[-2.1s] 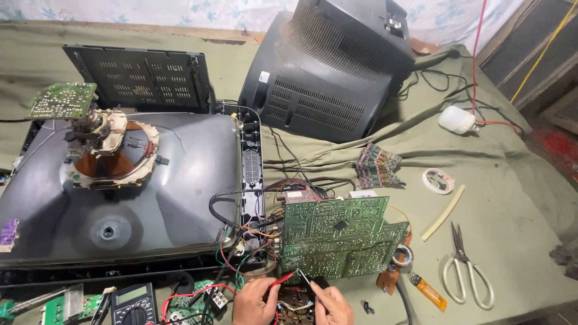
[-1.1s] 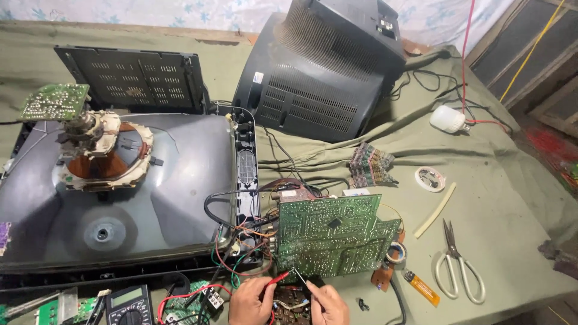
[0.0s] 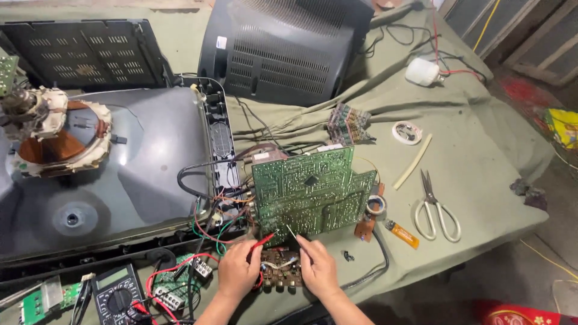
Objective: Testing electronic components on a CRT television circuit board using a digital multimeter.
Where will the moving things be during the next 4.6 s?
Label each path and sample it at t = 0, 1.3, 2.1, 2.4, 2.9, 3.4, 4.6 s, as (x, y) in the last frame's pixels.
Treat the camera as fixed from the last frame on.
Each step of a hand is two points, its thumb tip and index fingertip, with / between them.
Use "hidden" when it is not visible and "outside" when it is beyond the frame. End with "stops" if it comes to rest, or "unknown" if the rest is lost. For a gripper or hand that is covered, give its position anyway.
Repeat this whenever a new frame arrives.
black and silver test probe: (295, 237) (304, 233) (302, 236) (305, 234) (308, 234) (311, 232) (314, 231)
right hand: (303, 251)/(298, 236) (309, 246)/(303, 237) (307, 246)/(303, 235) (310, 245)/(306, 234) (312, 245)/(308, 233) (315, 244)/(310, 233) (320, 242)/(315, 234)

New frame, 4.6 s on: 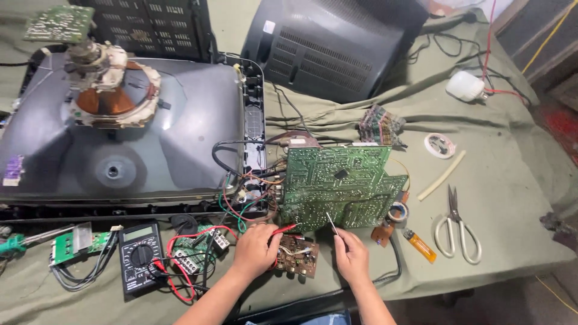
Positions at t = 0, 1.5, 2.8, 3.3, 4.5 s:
red multimeter probe: (284, 228) (285, 229) (282, 228) (282, 229) (300, 227)
left hand: (280, 234)/(279, 232) (280, 234)/(279, 233) (275, 234)/(276, 232) (274, 235)/(276, 232) (293, 235)/(291, 233)

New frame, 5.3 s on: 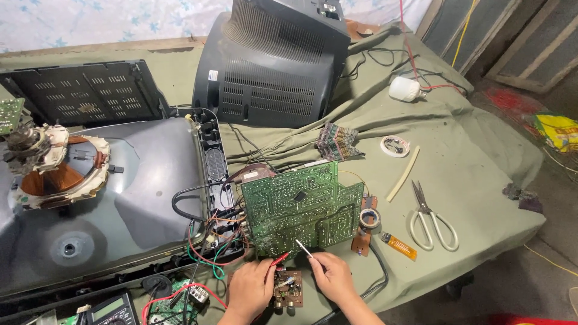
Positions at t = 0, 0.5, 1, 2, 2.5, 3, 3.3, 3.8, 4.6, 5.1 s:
right hand: (312, 259)/(307, 258) (313, 258)/(309, 258) (312, 258)/(309, 258) (312, 259)/(309, 260) (311, 260)/(309, 262) (312, 259)/(310, 260) (311, 260)/(309, 261) (310, 262)/(312, 269) stops

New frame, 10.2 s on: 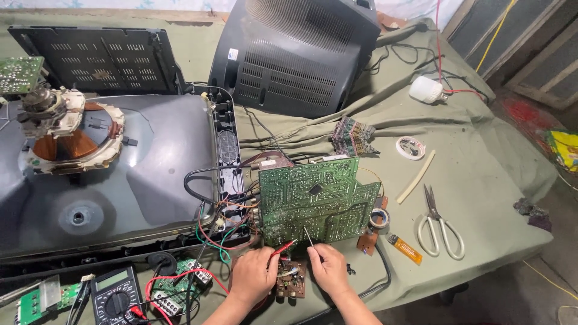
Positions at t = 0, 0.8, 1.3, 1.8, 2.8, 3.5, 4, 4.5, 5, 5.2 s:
right hand: (309, 249)/(312, 260) (312, 249)/(308, 244) (310, 248)/(310, 257) (313, 246)/(314, 258) (312, 247)/(312, 258) (312, 248)/(314, 259) (312, 248)/(315, 260) (311, 248)/(315, 260) (312, 248)/(313, 257) (312, 248)/(312, 256)

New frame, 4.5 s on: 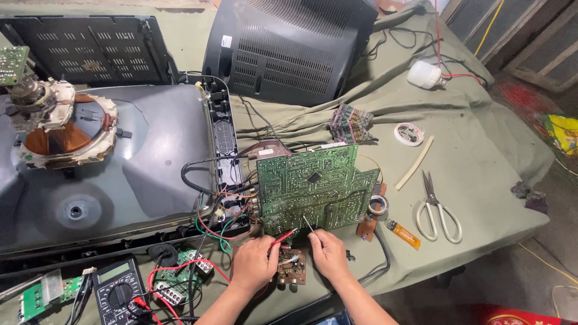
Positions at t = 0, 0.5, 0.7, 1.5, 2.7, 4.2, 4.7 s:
left hand: (278, 245)/(273, 247) (277, 246)/(273, 249) (277, 247)/(273, 248) (279, 246)/(274, 246) (277, 244)/(274, 244) (286, 256)/(286, 252) (283, 250)/(280, 251)

